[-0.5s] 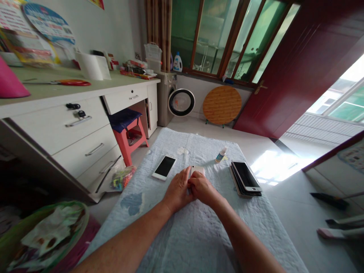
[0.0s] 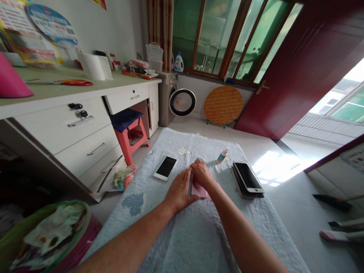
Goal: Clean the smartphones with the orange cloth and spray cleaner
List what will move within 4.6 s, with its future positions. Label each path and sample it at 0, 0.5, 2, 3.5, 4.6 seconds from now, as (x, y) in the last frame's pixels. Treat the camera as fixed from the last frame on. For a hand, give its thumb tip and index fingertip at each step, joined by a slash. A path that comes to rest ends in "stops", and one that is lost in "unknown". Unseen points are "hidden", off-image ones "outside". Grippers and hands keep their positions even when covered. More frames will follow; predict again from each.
small orange cloth: (192, 168) (192, 168) (192, 169) (201, 173) (204, 181)
left hand: (200, 197)/(194, 169) (202, 197)/(197, 174) (201, 197)/(196, 179) (201, 198)/(197, 181) (200, 198)/(197, 182)
right hand: (192, 168)/(191, 173) (190, 166)/(191, 170) (192, 168)/(190, 172) (204, 170)/(200, 172) (208, 179)/(203, 179)

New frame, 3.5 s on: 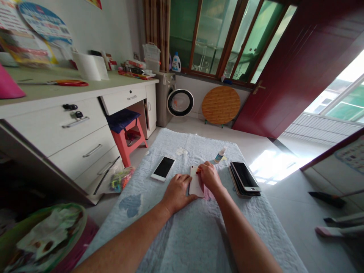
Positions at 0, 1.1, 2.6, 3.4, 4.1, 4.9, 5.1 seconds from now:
small orange cloth: (199, 173) (202, 181) (192, 188) (194, 187) (193, 188) (191, 196) (191, 195)
left hand: (198, 198)/(195, 181) (198, 197)/(194, 182) (198, 197)/(195, 180) (198, 198)/(195, 181) (197, 195)/(195, 181) (193, 186)/(195, 180) (193, 187)/(195, 180)
right hand: (201, 170)/(198, 172) (205, 178)/(201, 179) (196, 188)/(190, 190) (196, 186)/(192, 187) (197, 188)/(192, 190) (192, 194)/(189, 196) (192, 195)/(191, 196)

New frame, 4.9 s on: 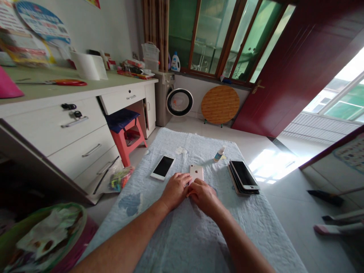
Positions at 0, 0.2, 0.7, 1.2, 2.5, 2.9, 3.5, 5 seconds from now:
small orange cloth: (190, 194) (190, 194) (196, 195) (190, 193) (190, 192) (190, 192) (191, 192) (204, 195)
right hand: (192, 193)/(188, 195) (192, 193)/(190, 194) (199, 194)/(198, 195) (192, 193)/(191, 193) (193, 193)/(192, 192) (194, 193)/(192, 193) (194, 193)/(193, 193) (206, 195)/(205, 195)

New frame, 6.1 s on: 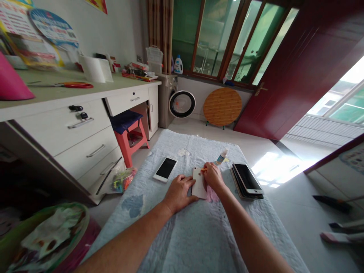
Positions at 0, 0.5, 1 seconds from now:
small orange cloth: (203, 172) (194, 170) hidden
left hand: (200, 201)/(198, 183) (200, 200)/(198, 182) (198, 198)/(189, 166)
right hand: (204, 171)/(204, 170) (196, 168)/(193, 168) (191, 177)/(190, 179)

